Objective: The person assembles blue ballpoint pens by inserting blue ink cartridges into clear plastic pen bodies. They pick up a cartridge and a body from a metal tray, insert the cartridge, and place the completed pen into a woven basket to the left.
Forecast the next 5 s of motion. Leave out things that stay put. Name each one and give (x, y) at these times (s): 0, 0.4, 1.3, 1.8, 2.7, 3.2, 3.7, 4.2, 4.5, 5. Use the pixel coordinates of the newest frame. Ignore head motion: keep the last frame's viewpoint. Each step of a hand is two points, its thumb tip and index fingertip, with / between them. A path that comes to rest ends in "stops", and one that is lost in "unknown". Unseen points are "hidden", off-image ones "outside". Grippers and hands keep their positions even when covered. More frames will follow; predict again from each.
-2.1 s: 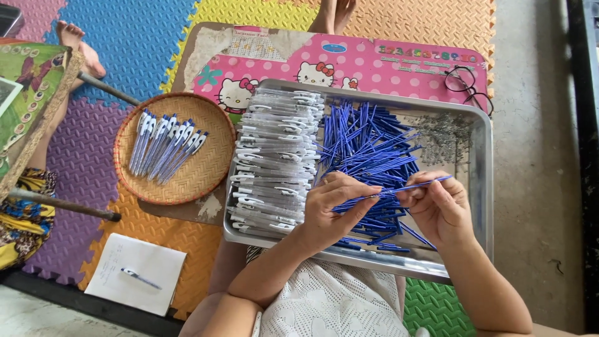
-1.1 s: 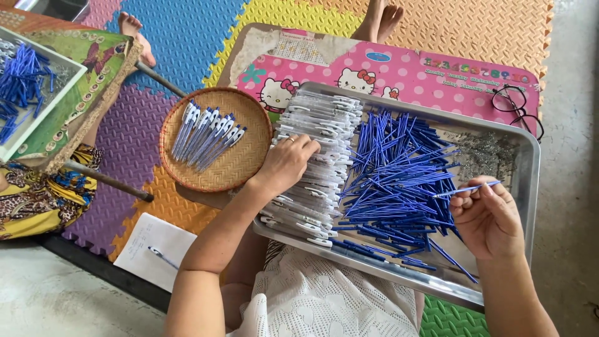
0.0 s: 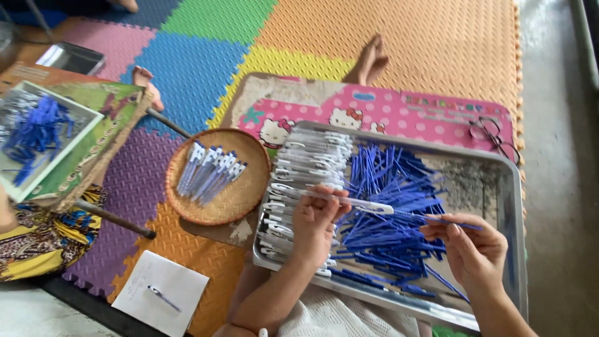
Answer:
thin blue ink cartridge: (437, 220) (419, 219) (472, 228) (476, 234) hidden hidden hidden hidden hidden hidden
clear pen body with white clip: (346, 201) (391, 223) (464, 237) (473, 240) (368, 233) (322, 230) (331, 227) (356, 230) (375, 264) (383, 270)
dark blue pen plunger: hidden hidden hidden hidden hidden hidden hidden (392, 236) (407, 230) (406, 244)
left hand: (338, 204)/(334, 194) (377, 240)/(371, 211) unknown
right hand: (451, 230)/(444, 217) (446, 216)/(433, 208) (494, 217)/(483, 204) (492, 223)/(509, 193) (405, 277)/(398, 268) (410, 198)/(408, 200) (407, 214)/(409, 209) (405, 234)/(399, 228) (422, 222)/(414, 219) (414, 230)/(409, 231)

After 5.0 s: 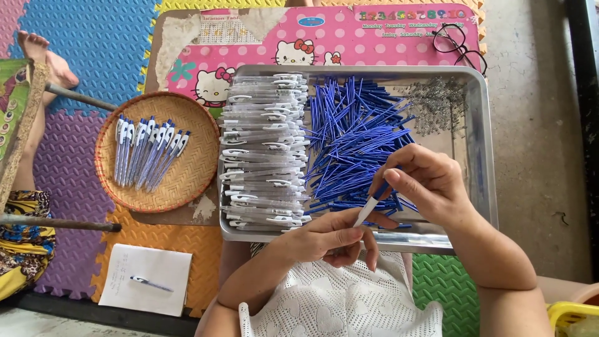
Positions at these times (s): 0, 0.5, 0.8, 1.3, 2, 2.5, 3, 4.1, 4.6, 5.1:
clear pen body with white clip: (358, 223) (360, 220) (358, 219) (360, 211) (371, 209) (370, 210) (371, 208) (371, 210) (373, 210) (375, 212)
dark blue pen plunger: (380, 190) (377, 191) (378, 189) hidden hidden hidden hidden hidden hidden (401, 173)
left hand: (361, 229)/(394, 219) (363, 227)/(391, 226) (360, 227)/(389, 228) (361, 217)/(387, 228) (372, 223)/(399, 225) (371, 224)/(397, 227) (371, 223)/(397, 226) (370, 225)/(395, 230) stops
right hand: (386, 174)/(382, 175) (382, 174)/(374, 184) (384, 172)/(376, 191) (382, 173)/(376, 181) (398, 162)/(388, 168) (395, 165)/(382, 169) (397, 163)/(386, 167) (401, 167)/(394, 167) (402, 171)/(394, 167) (407, 171)/(394, 171)

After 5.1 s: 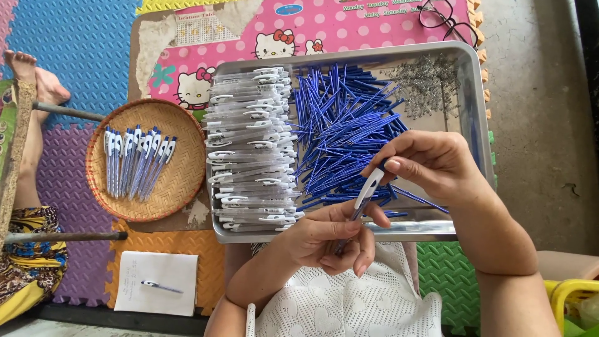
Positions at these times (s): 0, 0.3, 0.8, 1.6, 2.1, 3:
clear pen body with white clip: (358, 209) (361, 208) (355, 207) (344, 192) (346, 196) (345, 179)
left hand: (358, 224)/(385, 227) (361, 224)/(388, 226) (359, 226)/(385, 218) (353, 198)/(374, 194) (350, 203)/(374, 200) (344, 198)/(359, 181)
right hand: (387, 164)/(375, 164) (386, 167)/(379, 163) (378, 172)/(362, 166) (373, 143)/(334, 180) (366, 137)/(330, 190) (331, 189)/(314, 164)

